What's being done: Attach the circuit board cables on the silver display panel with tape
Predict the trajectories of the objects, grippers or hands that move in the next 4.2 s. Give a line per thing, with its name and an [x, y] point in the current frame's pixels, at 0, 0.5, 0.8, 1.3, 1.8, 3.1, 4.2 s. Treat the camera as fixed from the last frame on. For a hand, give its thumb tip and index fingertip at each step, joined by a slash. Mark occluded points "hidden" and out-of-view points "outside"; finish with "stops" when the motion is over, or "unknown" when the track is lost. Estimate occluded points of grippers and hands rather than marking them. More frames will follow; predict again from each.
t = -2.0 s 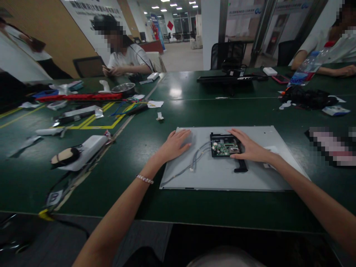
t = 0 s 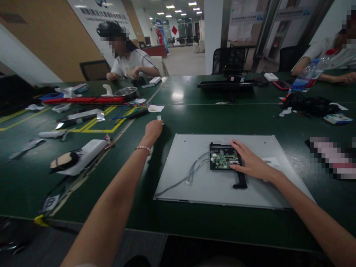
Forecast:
longer white tape strip: [159, 118] hidden hidden hidden [197, 142] [200, 142] [200, 142]
short white tape piece: [168, 124] [172, 124] [194, 131] [204, 140] [205, 145] hidden [227, 143]
left hand: [161, 126]/[162, 125] [170, 126]/[171, 127] [193, 138]/[194, 139] [198, 145]/[199, 144] [199, 148]/[200, 148] [200, 151]/[200, 151] [196, 152]/[202, 149]
right hand: [232, 166]/[229, 143] [231, 166]/[229, 142] [232, 161]/[231, 138] [209, 146]/[200, 139] [212, 143]/[208, 144] [231, 146]/[226, 146] [232, 146]/[226, 146]

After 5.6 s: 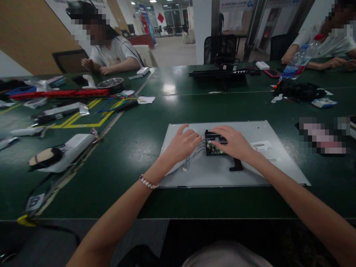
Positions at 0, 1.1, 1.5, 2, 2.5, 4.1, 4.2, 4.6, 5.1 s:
silver display panel: [224, 154] [224, 154] [224, 154] [224, 154] [224, 154] [224, 154] [223, 155] [217, 155] [202, 154]
gray cable bundle: [189, 158] [188, 156] [188, 158] [187, 159] [188, 160] [86, 127] stops
longer white tape strip: hidden [195, 150] [195, 151] [195, 150] [194, 150] [119, 133] stops
left hand: [197, 140]/[199, 141] [190, 140]/[191, 141] [192, 148]/[194, 148] [195, 152]/[193, 147] [196, 154]/[193, 148] [174, 165]/[169, 153] [178, 171]/[173, 158] [170, 171]/[161, 160] [166, 174]/[152, 164]
right hand: [214, 142]/[210, 133] [203, 156]/[201, 158] [202, 160]/[200, 162] [198, 174]/[195, 167] [199, 175]/[195, 172] [268, 133]/[270, 132] [268, 134]/[272, 134] [264, 136]/[267, 137] [251, 143]/[250, 137]

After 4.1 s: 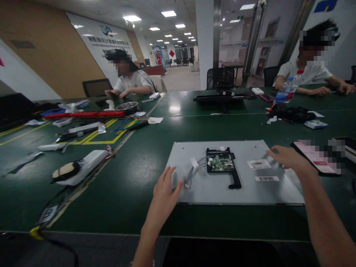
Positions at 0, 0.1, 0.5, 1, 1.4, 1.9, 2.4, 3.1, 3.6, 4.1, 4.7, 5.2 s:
silver display panel: [224, 172] [224, 172] [219, 172] [205, 171] [204, 171] [189, 167] [176, 165] [165, 163] stops
circuit board in black bracket: [220, 162] [220, 162] [220, 162] [220, 162] [220, 162] [220, 162] [220, 162] [220, 162] [220, 162] [161, 143] [156, 139] [156, 137]
short white tape piece: [222, 148] [222, 148] [222, 148] [222, 148] [222, 148] [222, 148] [222, 148] [222, 148] [222, 148] [222, 148] [222, 148] [165, 134]
left hand: [180, 181]/[176, 169] [183, 186]/[179, 174] [176, 186]/[168, 175] [172, 189]/[161, 179] [172, 190]/[163, 180] [171, 191]/[163, 180] [168, 192]/[163, 183] [165, 191]/[163, 183] [163, 191]/[162, 185] [173, 170]/[169, 156] [169, 153]/[169, 145] [165, 143]/[165, 136]
right hand: [267, 151]/[270, 151] [268, 152]/[272, 152] [263, 154]/[267, 155] [251, 161]/[251, 155] [245, 177]/[236, 164] [226, 172]/[220, 161] [214, 170]/[210, 159] [200, 167]/[198, 158] [201, 166]/[200, 158] [201, 166]/[200, 155] unknown

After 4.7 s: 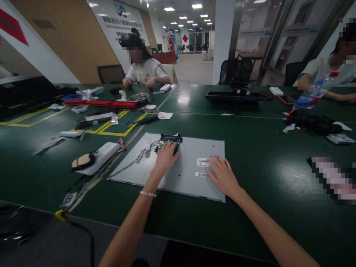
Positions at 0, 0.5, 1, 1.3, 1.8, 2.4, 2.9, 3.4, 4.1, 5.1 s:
silver display panel: [176, 164] [176, 164] [176, 164] [176, 164] [176, 164] [176, 164] [176, 164] [176, 164] [212, 173] [230, 178]
longer white tape strip: [149, 151] [149, 151] [149, 151] [145, 150] [140, 149] [171, 130] stops
left hand: [177, 152]/[177, 144] [175, 141]/[174, 134] [177, 134]/[180, 128] [166, 135]/[171, 129] [147, 146]/[148, 145] [173, 135]/[174, 134] [147, 141]/[144, 139] [141, 138]/[143, 137] [163, 142]/[161, 137] [184, 149]/[178, 138]

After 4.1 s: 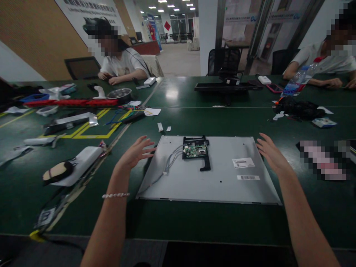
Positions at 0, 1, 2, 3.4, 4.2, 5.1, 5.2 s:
silver display panel: [207, 168] [226, 170] [221, 172] stops
circuit board in black bracket: [195, 149] [195, 149] [211, 151] [225, 172] [217, 161] stops
left hand: [152, 141]/[149, 136] [175, 147]/[169, 135] [204, 165]/[204, 138] [222, 196]/[217, 163] [213, 181]/[210, 150] [209, 179]/[211, 147] [208, 178]/[211, 148]
right hand: [258, 140]/[260, 133] [262, 144]/[270, 134] [255, 147]/[259, 138] [264, 162]/[265, 155] [251, 150]/[253, 142] [230, 175]/[227, 150] [230, 175]/[227, 150]

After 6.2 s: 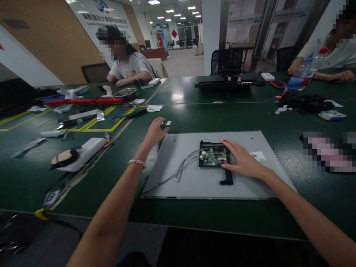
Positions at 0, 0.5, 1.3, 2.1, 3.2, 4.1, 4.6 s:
longer white tape strip: [160, 120] [160, 120] [160, 120] [175, 114] hidden [197, 136] [199, 137]
short white tape piece: [169, 123] [167, 124] [169, 121] [178, 112] [213, 137] [220, 140] [224, 141]
left hand: [168, 128]/[167, 119] [171, 125]/[170, 122] [167, 123]/[169, 121] [176, 116]/[180, 113] [208, 141]/[214, 137] [202, 147]/[205, 148] [196, 138]/[200, 136]
right hand: [223, 165]/[221, 141] [223, 165]/[221, 141] [223, 165]/[220, 142] [224, 164]/[221, 141] [213, 140]/[213, 137] [221, 141]/[217, 142] [221, 142]/[218, 139]

